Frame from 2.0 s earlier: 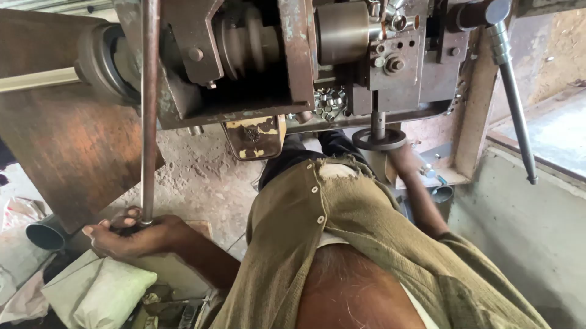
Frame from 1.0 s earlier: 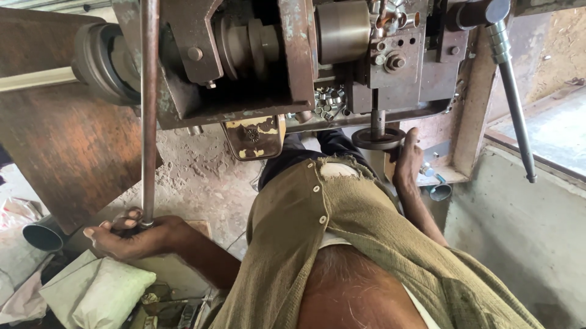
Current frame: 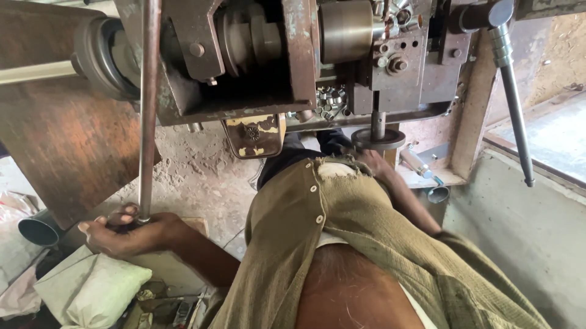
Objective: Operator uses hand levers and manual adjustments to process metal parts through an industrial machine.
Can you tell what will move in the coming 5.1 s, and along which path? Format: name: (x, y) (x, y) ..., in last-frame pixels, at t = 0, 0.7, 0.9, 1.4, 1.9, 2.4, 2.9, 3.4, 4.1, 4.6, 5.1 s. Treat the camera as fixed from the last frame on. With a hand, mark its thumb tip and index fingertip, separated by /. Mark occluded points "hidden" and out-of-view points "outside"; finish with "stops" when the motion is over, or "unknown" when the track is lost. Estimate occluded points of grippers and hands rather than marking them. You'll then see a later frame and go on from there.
left hand: (117, 211)/(83, 226) (118, 211)/(84, 230) (115, 220)/(86, 226) (120, 210)/(91, 229) (117, 217)/(91, 226) (119, 209)/(84, 227) (115, 218)/(85, 227) (117, 215)/(86, 231) (127, 207)/(90, 228) (126, 213)/(101, 228) (102, 235)/(91, 220)
right hand: (354, 152)/(352, 145) (412, 134)/(388, 138) (423, 132)/(395, 146) (378, 141)/(374, 142) (369, 154)/(360, 154) (369, 154)/(365, 150) (394, 142)/(380, 144) (427, 137)/(395, 150) (387, 141)/(381, 146) (360, 142)/(356, 140) (355, 149)/(358, 146)

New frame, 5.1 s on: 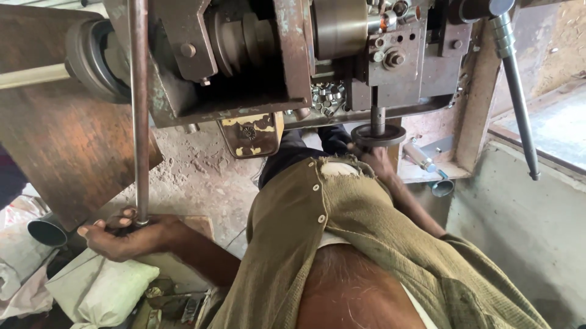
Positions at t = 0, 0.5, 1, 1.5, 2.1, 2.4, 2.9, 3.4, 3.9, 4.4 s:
left hand: (103, 236)/(92, 221) (114, 223)/(91, 223) (118, 221)/(89, 226) (119, 217)/(95, 227) (119, 210)/(91, 232) (117, 211)/(88, 231) (119, 215)/(91, 233) (120, 211)/(90, 233) (132, 211)/(107, 226) (118, 209)/(88, 229)
right hand: (356, 144)/(360, 141) (428, 128)/(396, 137) (386, 136)/(376, 146) (368, 152)/(359, 155) (386, 148)/(378, 142) (362, 146)/(360, 145) (428, 126)/(398, 142) (350, 139)/(353, 142) (356, 140)/(353, 139) (389, 141)/(385, 136)

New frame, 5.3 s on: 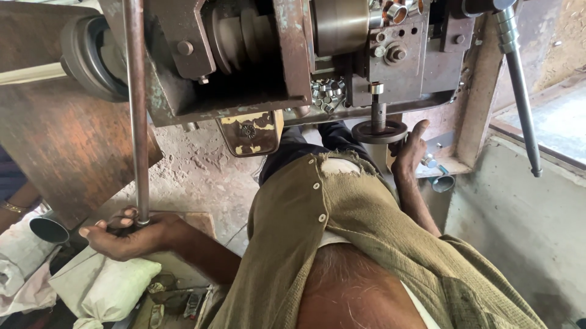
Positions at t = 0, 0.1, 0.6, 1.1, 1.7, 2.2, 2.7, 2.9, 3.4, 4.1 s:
left hand: (114, 222)/(88, 227) (113, 221)/(88, 228) (119, 213)/(91, 227) (137, 212)/(108, 229) (117, 215)/(88, 230) (118, 216)/(89, 232) (119, 215)/(91, 230) (118, 211)/(92, 227) (139, 209)/(111, 226) (115, 215)/(85, 229)
right hand: (428, 124)/(399, 141) (428, 122)/(399, 142) (378, 130)/(372, 140) (370, 138)/(362, 132) (354, 142)/(355, 149) (428, 124)/(394, 137) (388, 132)/(377, 145) (349, 134)/(351, 135) (365, 134)/(361, 125) (359, 148)/(357, 142)

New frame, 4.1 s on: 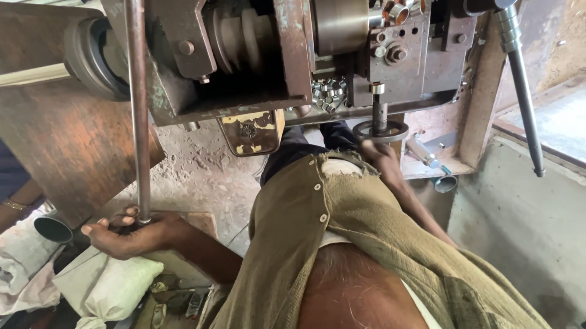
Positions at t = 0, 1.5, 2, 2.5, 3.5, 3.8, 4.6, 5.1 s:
long steel lever with knob end: (140, 101) (143, 101) (140, 104) (149, 103) (170, 97) (169, 100) (176, 115) (175, 115)
round metal handwheel: (380, 131) (381, 131) (375, 131) (369, 129) (369, 136) stops
shiny metal ring with copper-coloured bore: hidden hidden hidden hidden (376, 17) (412, 13) (383, 64) (383, 64)
shiny metal ring with copper-coloured bore: (377, 89) (377, 89) (377, 89) (377, 89) (377, 89) (377, 89) (377, 89) (363, 91)
left hand: (118, 215)/(88, 228) (122, 216)/(96, 229) (136, 208)/(106, 224) (138, 204)/(152, 196) (191, 189)/(186, 187) stops
right hand: (361, 149)/(359, 143) (374, 134)/(370, 140) (385, 140)/(380, 145) (391, 138)/(396, 137) (397, 21)/(380, 15) (417, 23)/outside (409, 78)/(427, 69) (356, 94)/(376, 83)

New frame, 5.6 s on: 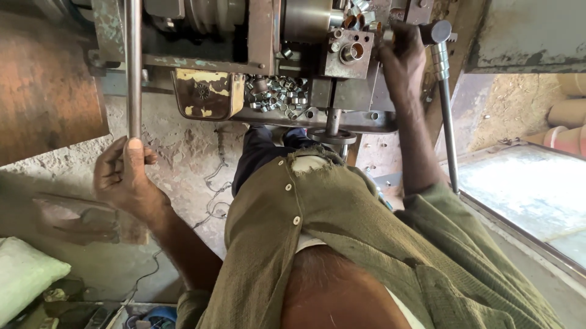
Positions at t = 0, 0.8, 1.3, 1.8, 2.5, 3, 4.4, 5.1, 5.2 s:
long steel lever with knob end: (135, 55) (128, 52) (127, 56) (125, 57) (123, 66) (144, 49) (234, 10) (238, 28) (254, 40)
left hand: (132, 142)/(126, 142) (135, 143)/(125, 142) (135, 141)/(125, 141) (135, 142)/(126, 143) (134, 142)/(126, 143) (134, 141)/(127, 138) (213, 118)/(214, 75) (221, 127)/(221, 92) (230, 137)/(238, 98)
right hand: (386, 49)/(395, 29) (368, 19)/outside (357, 24)/outside outside (352, 8)/outside (371, 141)/(375, 146) (347, 191)/(343, 194) (354, 190)/(352, 191) (361, 183)/(359, 184)

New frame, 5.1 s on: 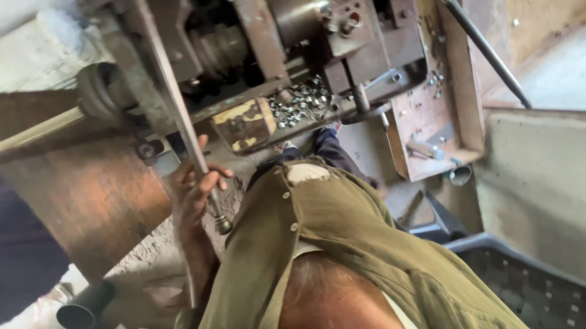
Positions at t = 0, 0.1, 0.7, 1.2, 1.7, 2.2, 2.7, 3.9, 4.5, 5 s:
long steel lever with knob end: (176, 96) (181, 106) (101, 149) (63, 153) (77, 157) (114, 123) (124, 171) stops
shiny metal ring with copper-coloured bore: (352, 22) (352, 22) (352, 22) (352, 22) outside (363, 39) (387, 88) (268, 181) (404, 129) (276, 135)
left hand: (215, 172)/(206, 141) (221, 180)/(218, 142) (218, 183)/(224, 145) (205, 163)/(196, 125) (214, 162)/(208, 123) (221, 158)/(228, 136) (282, 174)/(285, 168) (269, 185)/(260, 168) (399, 132)/(397, 84) (265, 155)/(261, 135)
right hand: (391, 166)/(391, 167) (397, 156)/(396, 157) (439, 56)/(441, 65) (313, 29)/outside (338, 8)/outside outside (382, 87)/(382, 69) (351, 83)/(354, 74) (356, 85)/(363, 78) (374, 111)/(384, 103)

